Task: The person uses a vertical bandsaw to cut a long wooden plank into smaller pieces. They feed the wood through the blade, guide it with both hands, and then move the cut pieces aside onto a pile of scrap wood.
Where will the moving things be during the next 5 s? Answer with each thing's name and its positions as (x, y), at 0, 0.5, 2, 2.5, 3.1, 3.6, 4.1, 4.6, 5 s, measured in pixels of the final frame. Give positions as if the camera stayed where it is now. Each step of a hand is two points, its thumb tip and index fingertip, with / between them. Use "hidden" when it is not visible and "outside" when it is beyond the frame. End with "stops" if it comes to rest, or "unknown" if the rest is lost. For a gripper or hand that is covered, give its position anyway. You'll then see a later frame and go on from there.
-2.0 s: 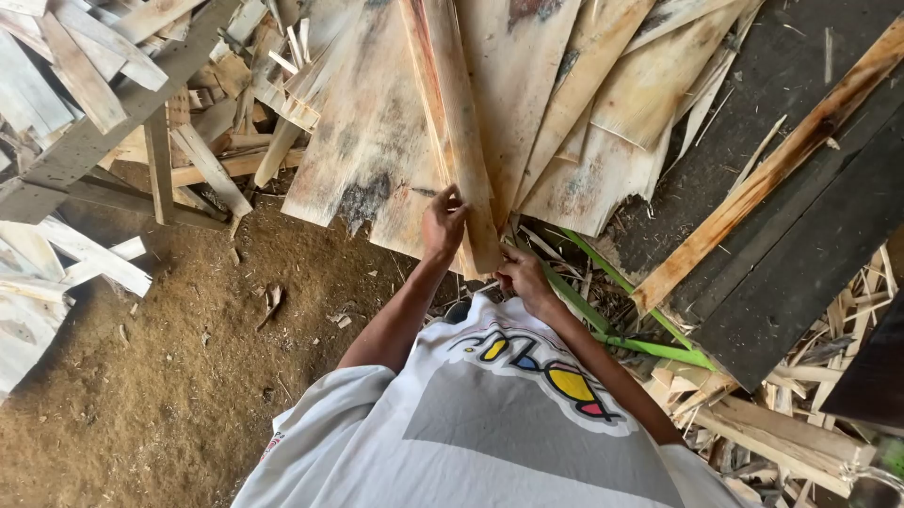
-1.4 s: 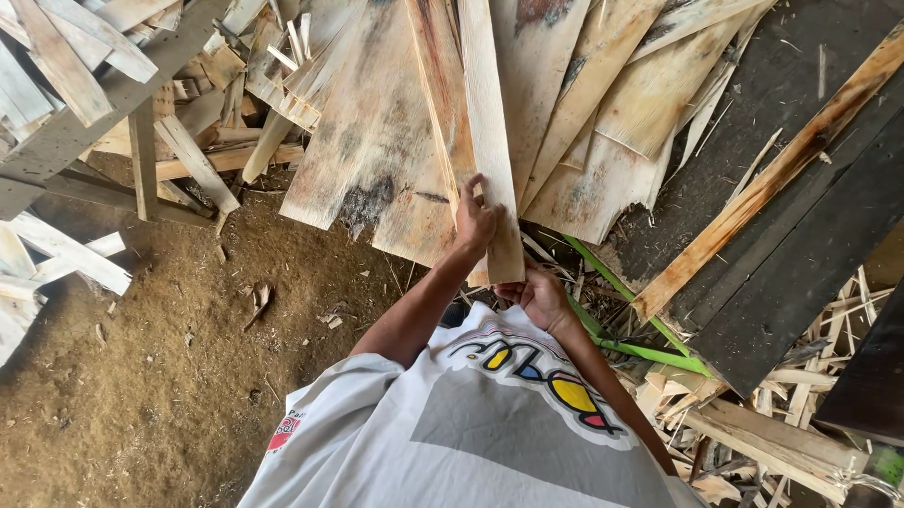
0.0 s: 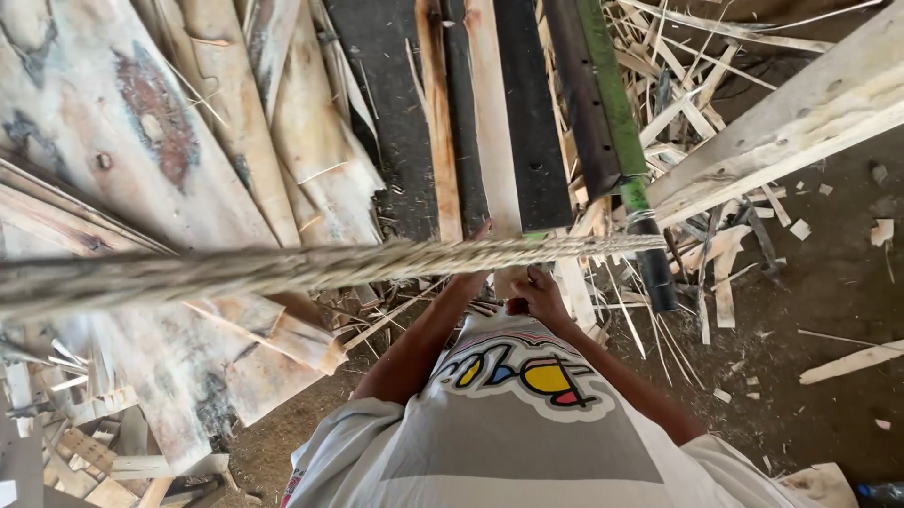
pale wood veneer strip: (492, 134) (489, 119) (104, 359) (259, 283) stops
long orange-brown wood strip: (439, 120) (439, 120) (439, 120) (448, 122) (490, 132) (519, 134) (526, 131) (532, 132) (540, 141)
left hand: (506, 237)/(502, 221) (483, 205)/(519, 205) (245, 357)/(244, 352) (289, 333)/(251, 323) (489, 237)/(476, 219) (538, 215)/(544, 215) (547, 250)/(534, 220) (539, 206)/(528, 178) (541, 201)/(531, 172)
right hand: (516, 279)/(515, 279) (508, 276)/(511, 233) (285, 370)/(268, 331) (432, 270)/(434, 221) (531, 289)/(526, 254) (576, 292)/(554, 277) (578, 269)/(574, 255) (633, 280)/(633, 253) (642, 274)/(637, 254)

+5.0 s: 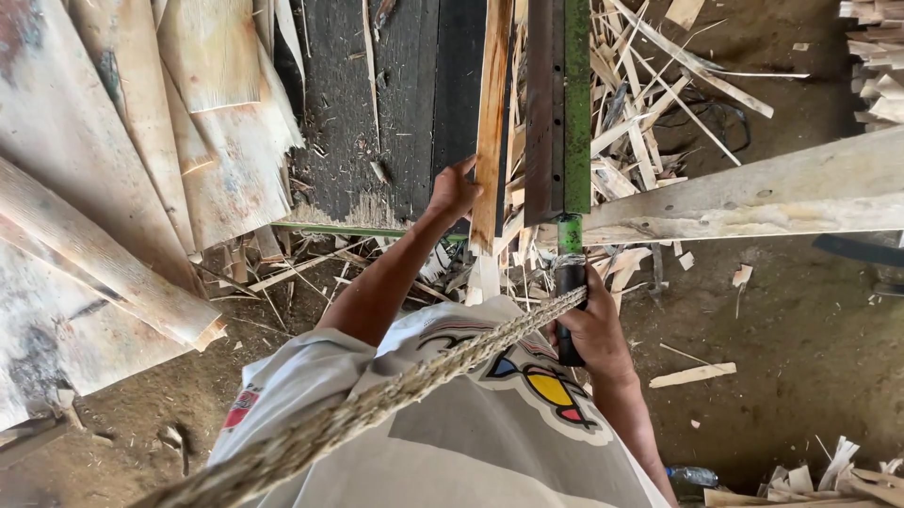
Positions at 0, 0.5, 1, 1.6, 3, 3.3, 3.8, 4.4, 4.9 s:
long orange-brown wood strip: (492, 113) (487, 126) (488, 139) (488, 133) (354, 124) (365, 111) (193, 93) (281, 137) (272, 117)
green cutter blade lever with black handle: (561, 127) (550, 141) (547, 157) (541, 157) (540, 130) (544, 115) (540, 133) (543, 169) (566, 158)
left hand: (477, 186)/(473, 151) (481, 186)/(472, 152) (483, 193)/(475, 159) (479, 175)/(470, 155) (385, 145)/(340, 108) (368, 128)/(356, 92) (118, 90)/(117, 53) (358, 138)/(353, 140) (317, 124)/(311, 124)
right hand: (554, 300)/(555, 277) (537, 300)/(545, 279) (529, 308)/(542, 286) (523, 304)/(535, 296) (528, 294)/(540, 283) (529, 289)/(542, 287) (528, 290)/(539, 281) (536, 298)/(548, 290) (563, 296)/(571, 272)

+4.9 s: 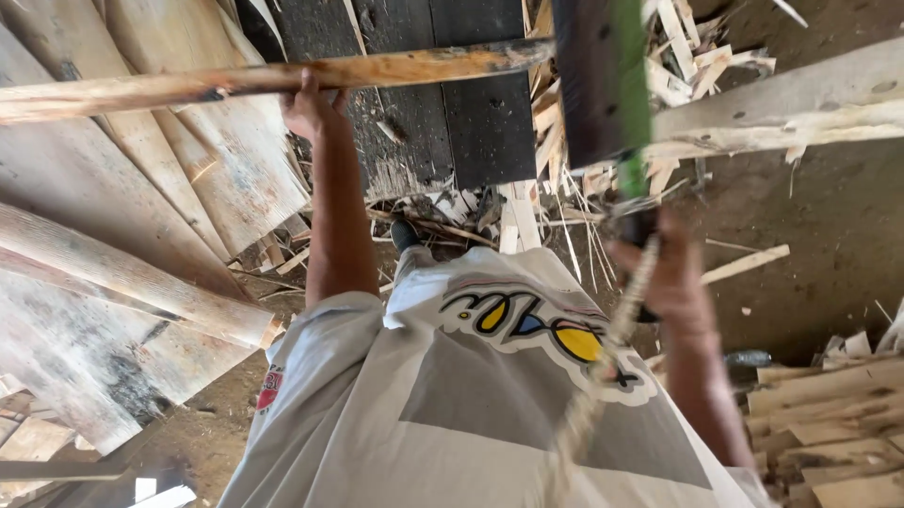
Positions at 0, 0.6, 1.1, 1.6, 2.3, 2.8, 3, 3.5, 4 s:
pale wood veneer strip: (120, 265) (120, 265) (120, 265) (120, 265) (120, 265) (120, 265) (120, 265) (120, 265) (43, 344)
long orange-brown wood strip: (254, 80) (205, 25) (337, 55) (328, 66) (270, 157) (185, 382) outside hidden hidden
reddish-streaked veneer strip bundle: (106, 284) (106, 284) (106, 284) (106, 284) (106, 284) (106, 284) (106, 284) (106, 284) (43, 364)
green cutter blade lever with black handle: (605, 78) (568, 61) (573, 34) (576, 48) outside hidden hidden hidden hidden
left hand: (306, 77)/(299, 77) (275, 34)/(258, 24) (317, 82)/(315, 80) (316, 129)/(305, 122) (296, 162)/(281, 158) (211, 390)/(204, 394) outside (235, 482)/(235, 477) (129, 327)/(111, 338)
right hand: (611, 243)/(619, 214) (571, 240)/(584, 223) (576, 236)/(588, 227) (577, 237)/(587, 227) (514, 217)/(514, 202) (400, 292)/(394, 286) (275, 467)/(272, 452) (225, 490)/(201, 472) (190, 354)/(187, 292)

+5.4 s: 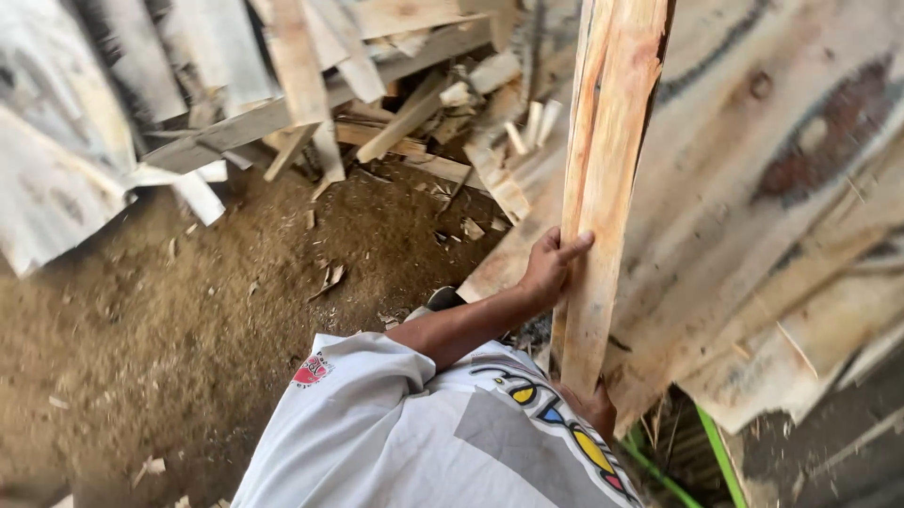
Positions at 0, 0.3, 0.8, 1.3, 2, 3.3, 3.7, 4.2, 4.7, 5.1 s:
reddish-streaked veneer strip bundle: (610, 155) (460, 111) (247, 59) (292, 41) stops
wide veneer sheet with dark knots: (720, 183) (720, 183) (720, 183) (720, 183) (720, 183) (643, 249) (636, 233) (650, 250) (654, 271) (687, 316)
left hand: (588, 235)/(590, 236) (449, 161)/(451, 165) (183, 78)/(139, 74) (345, 199)/(335, 190) (528, 282)/(530, 242) (469, 215)/(465, 212) (470, 219)/(466, 215) (481, 242)/(484, 232) (481, 255)/(480, 249) (505, 282)/(506, 278)
right hand: (552, 366)/(577, 351) (497, 321)/(521, 298) (308, 196)/(335, 163) (406, 282)/(408, 257) (577, 384)/(586, 373) (570, 375)/(588, 375) (573, 367)/(594, 365) (587, 381)/(587, 381) (606, 399)/(624, 396) (657, 437)/(672, 423)

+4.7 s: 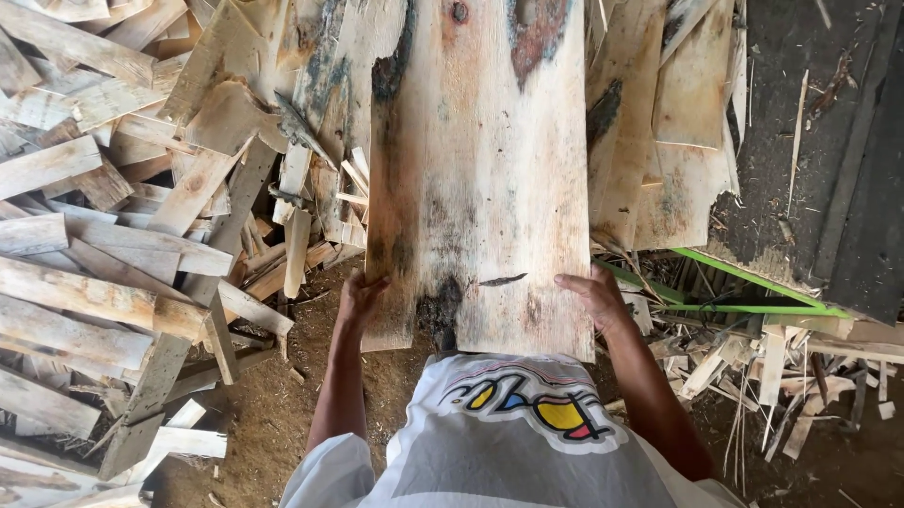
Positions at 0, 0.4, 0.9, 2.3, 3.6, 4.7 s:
wide veneer sheet with dark knots: (480, 169) (529, 181) (565, 191) (673, 177) (683, 214) (868, 282)
left hand: (388, 278)/(386, 274) (420, 277)/(419, 274) (436, 297)/(434, 294) (506, 252)/(515, 256) (502, 299)/(503, 305) (643, 323)/(629, 322)
right hand: (558, 277)/(573, 261) (601, 267)/(606, 245) (616, 275)/(632, 256) (640, 311)/(658, 314) (671, 353)/(682, 349) (741, 410)/(741, 398)

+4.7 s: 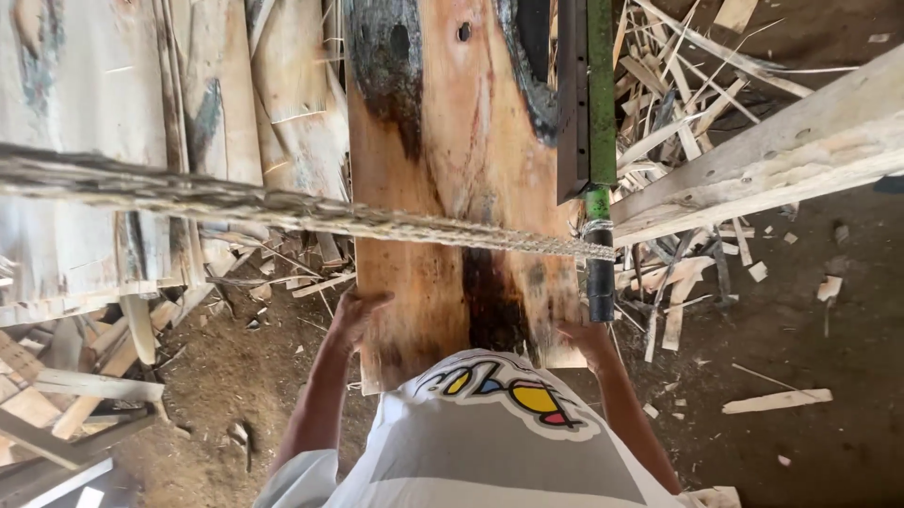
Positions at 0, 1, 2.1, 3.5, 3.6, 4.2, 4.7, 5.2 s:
wide veneer sheet with dark knots: (459, 176) (473, 149) (476, 130) (477, 137) (480, 139) (478, 134) (470, 153) (461, 192)
green cutter blade lever with black handle: (586, 106) (607, 101) (587, 112) (577, 141) (580, 140) (579, 137) (574, 130) (583, 129)
left hand: (393, 293)/(390, 295) (387, 229)/(383, 208) (424, 177)/(429, 179) (427, 180)/(422, 172) (429, 180)/(424, 173) (427, 179)/(422, 169) (405, 223)/(403, 215) (377, 285)/(372, 274)
right hand: (554, 323)/(567, 306) (582, 275)/(591, 257) (561, 279)/(585, 233) (558, 287)/(578, 253) (561, 287)/(581, 251) (570, 288)/(582, 256) (560, 285)/(570, 253) (565, 286)/(574, 251)

